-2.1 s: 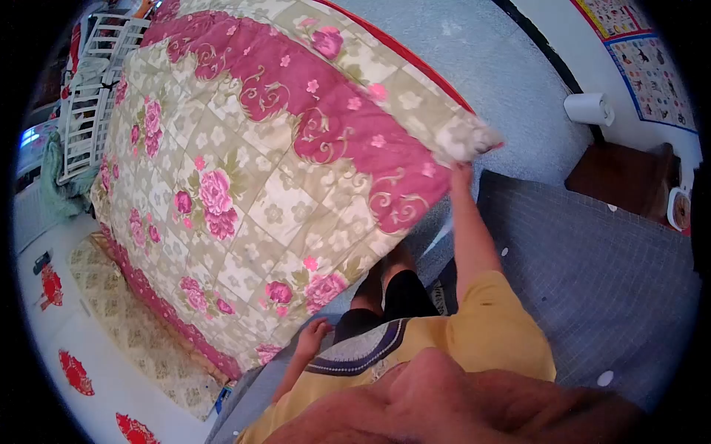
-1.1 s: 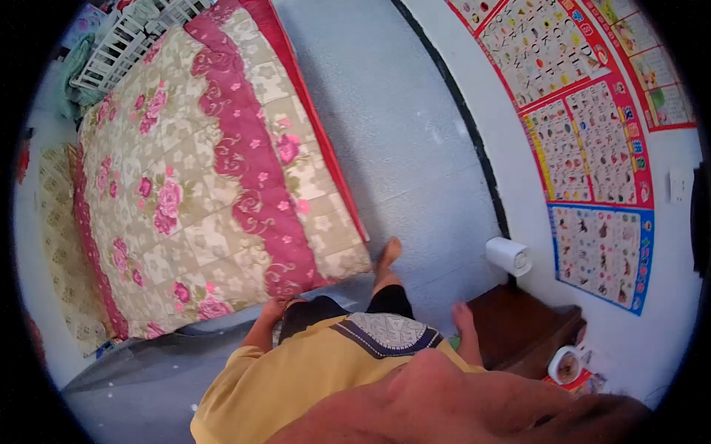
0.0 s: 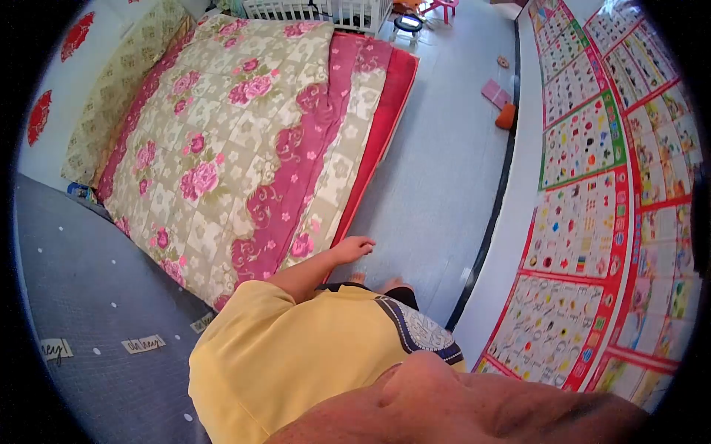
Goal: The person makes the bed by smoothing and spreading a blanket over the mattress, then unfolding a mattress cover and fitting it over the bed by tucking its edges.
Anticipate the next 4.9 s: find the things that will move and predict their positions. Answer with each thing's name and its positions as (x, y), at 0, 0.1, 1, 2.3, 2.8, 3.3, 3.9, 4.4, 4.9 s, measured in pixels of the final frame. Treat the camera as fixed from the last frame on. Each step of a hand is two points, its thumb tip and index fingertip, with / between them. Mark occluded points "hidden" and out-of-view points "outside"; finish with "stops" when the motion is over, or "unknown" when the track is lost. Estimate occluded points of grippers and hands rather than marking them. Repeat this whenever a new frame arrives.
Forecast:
pink and beige floral blanket: (228, 150) (228, 150) (228, 150) (299, 70) (295, 47) stops
left hand: (367, 249)/(369, 246) (379, 231)/(380, 228) (391, 113)/(387, 115) (409, 73)/(408, 77) (412, 71)/(410, 74) (425, 40)/(421, 44) outside/(461, 0) outside outside
right hand: (446, 322)/(446, 319) (456, 296)/(455, 294) (454, 88)/(452, 89) (433, 65)/(433, 66) (434, 48)/(435, 49) (485, 43)/(483, 46) (508, 21)/(508, 23) (518, 6)/(518, 8) outside

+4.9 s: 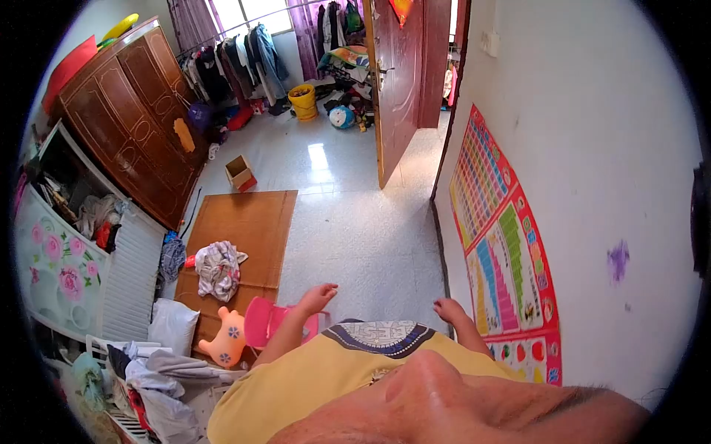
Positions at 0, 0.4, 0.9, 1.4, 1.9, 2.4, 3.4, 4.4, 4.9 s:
dark red wooden door: (398, 83) (398, 83) (391, 52) (412, 35) hidden hidden hidden hidden hidden
left hand: (335, 294)/(336, 289) (344, 150)/(345, 149) (383, 61)/(369, 54) (387, 133)/(389, 132) (319, 331)/(318, 329) outside outside unknown
right hand: (434, 309)/(435, 305) (427, 215)/(427, 213) (431, 197)/(432, 198) (411, 167)/(410, 167) (359, 250)/(356, 251) (294, 403)/(292, 404) outside outside outside

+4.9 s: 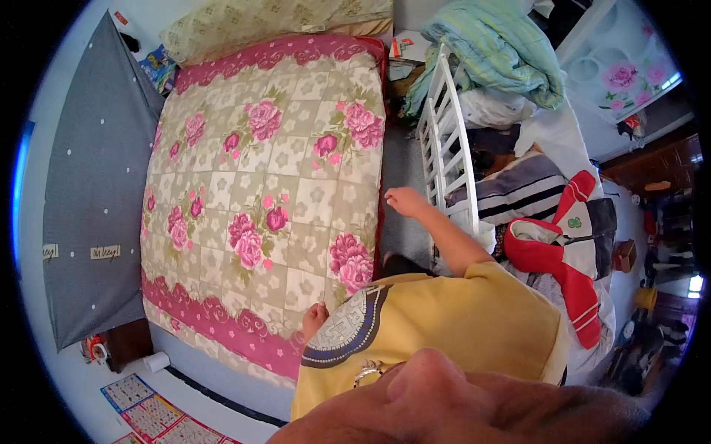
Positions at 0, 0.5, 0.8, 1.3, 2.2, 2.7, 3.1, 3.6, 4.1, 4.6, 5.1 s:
pink and beige floral blanket: (256, 194) (256, 194) (256, 194) (256, 194) (315, 42) (311, 46) (305, 54) (328, 71) stops
left hand: (318, 302)/(324, 314) (318, 223)/(326, 234) (338, 145)/(338, 160) (322, 137)/(321, 149) (344, 63)/(345, 67) (352, 69)/(353, 74) (349, 72)/(351, 77) (351, 70)/(352, 73) (349, 73)/(350, 76) (346, 75)/(348, 79) (325, 114)/(326, 122)
right hand: (389, 201)/(389, 198) (392, 131)/(391, 131) (401, 93)/(400, 93) (392, 91)/(393, 92) (383, 24)/(386, 22) (382, 29)/(384, 25) (366, 37)/(370, 36) (397, 67)/(402, 68) (421, 67)/(430, 69) (425, 66)/(429, 70) (375, 53)/(375, 52)

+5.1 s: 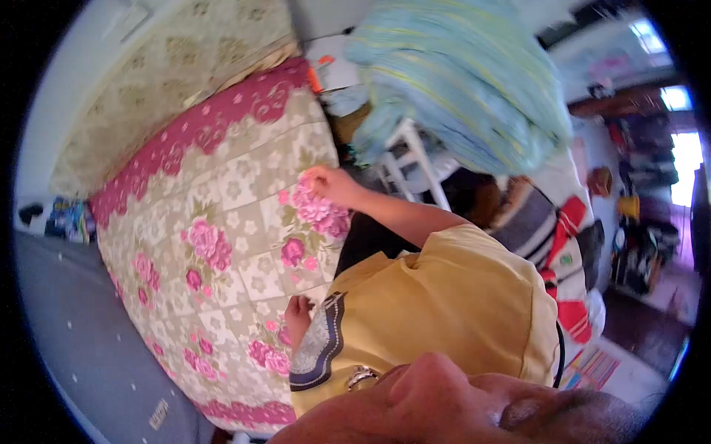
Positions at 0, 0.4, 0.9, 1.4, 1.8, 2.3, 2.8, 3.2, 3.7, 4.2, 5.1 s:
light blue striped mattress cover: (594, 311) (594, 311) (594, 311) (594, 311) (612, 357) (622, 334) (433, 224) (286, 257) (250, 338) (304, 346) (279, 350)
red, white and black child's jacket: (572, 261) (572, 261) (572, 261) (572, 261) (572, 261) (611, 315) (593, 277) (593, 277) hidden hidden hidden
left hand: (301, 297)/(307, 301) (304, 311)/(306, 315) (301, 284)/(302, 290) (299, 278)/(298, 284) (296, 272)/(295, 277) (345, 254)/(345, 258) (398, 273)/(390, 249) (201, 351)/(191, 335) outside (366, 416)/(365, 407) outside/(355, 439)
right hand: (317, 178)/(314, 172) (528, 231)/(539, 229) (527, 312)/(518, 317) (539, 317)/(530, 316) (560, 321)/(559, 320) (642, 350)/(645, 343) (406, 387)/(373, 372) (456, 249)/(436, 249) (193, 261)/(214, 271) (302, 212)/(309, 213) (232, 268)/(233, 271)

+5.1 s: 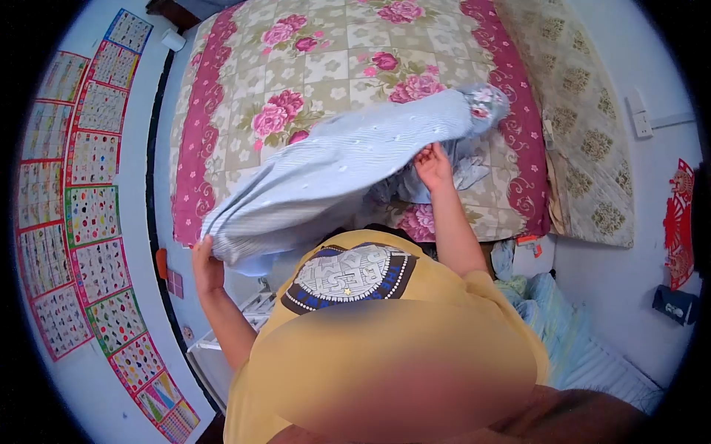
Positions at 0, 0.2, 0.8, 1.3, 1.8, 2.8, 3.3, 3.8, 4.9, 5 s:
light blue striped mattress cover: (350, 166) (334, 178) (274, 167) (284, 151) (304, 177) (340, 163) (348, 158) (393, 171) (346, 163) (347, 156)
left hand: (205, 237)/(215, 226) (203, 238)/(216, 228) (121, 203)/(138, 162) (198, 82)/(195, 58) (358, 146)/(337, 85) (279, 102)/(292, 102) (312, 108)/(309, 74) (294, 193)/(299, 185) (356, 38)/(378, 37) (350, 25)/(372, 23)
right hand: (439, 145)/(432, 142) (432, 139)/(433, 138) (373, 156)/(367, 153) (336, 157)/(327, 138) (380, 63)/(372, 61) (448, 156)/(470, 134) (485, 42)/(462, 32) (493, 171)/(489, 161) (384, 158)/(401, 129) (426, 120)/(440, 101)

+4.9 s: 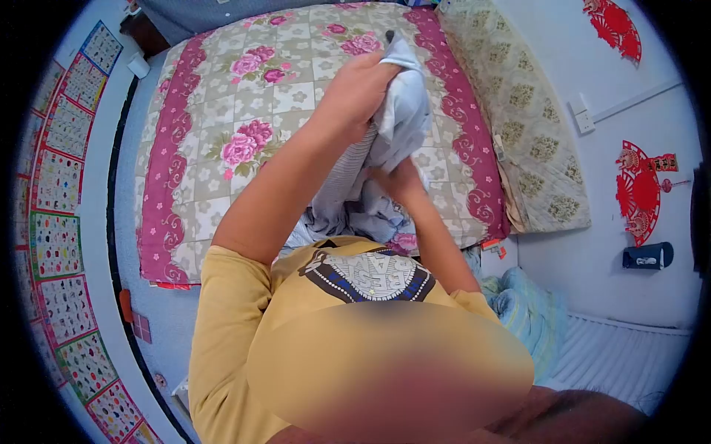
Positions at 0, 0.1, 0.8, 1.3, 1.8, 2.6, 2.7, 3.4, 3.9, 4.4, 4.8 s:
light blue striped mattress cover: (372, 161) (373, 154) (392, 118) (408, 124) (402, 118) (430, 180) (438, 179) (422, 138) (421, 147) (365, 199) (356, 195)
left hand: (398, 62)/(408, 63) (401, 52)/(408, 53) (270, 3)/(264, 2) (414, 144)/(400, 133) (275, 70)/(278, 57) (335, 224)/(347, 189) (390, 210)/(386, 169) (336, 40)/(331, 33) (245, 121)/(250, 109) (224, 234)/(223, 223) (223, 208)/(231, 201)
right hand: (381, 167)/(393, 143) (414, 134)/(423, 119) (581, 101)/(569, 90) (594, 37)/(566, 13) (615, 123)/(605, 108) (585, 134)/(575, 127) (589, 115)/(575, 107) (597, 140)/(586, 128) (564, 170)/(551, 145) (400, 241)/(393, 245) (435, 217)/(429, 208)

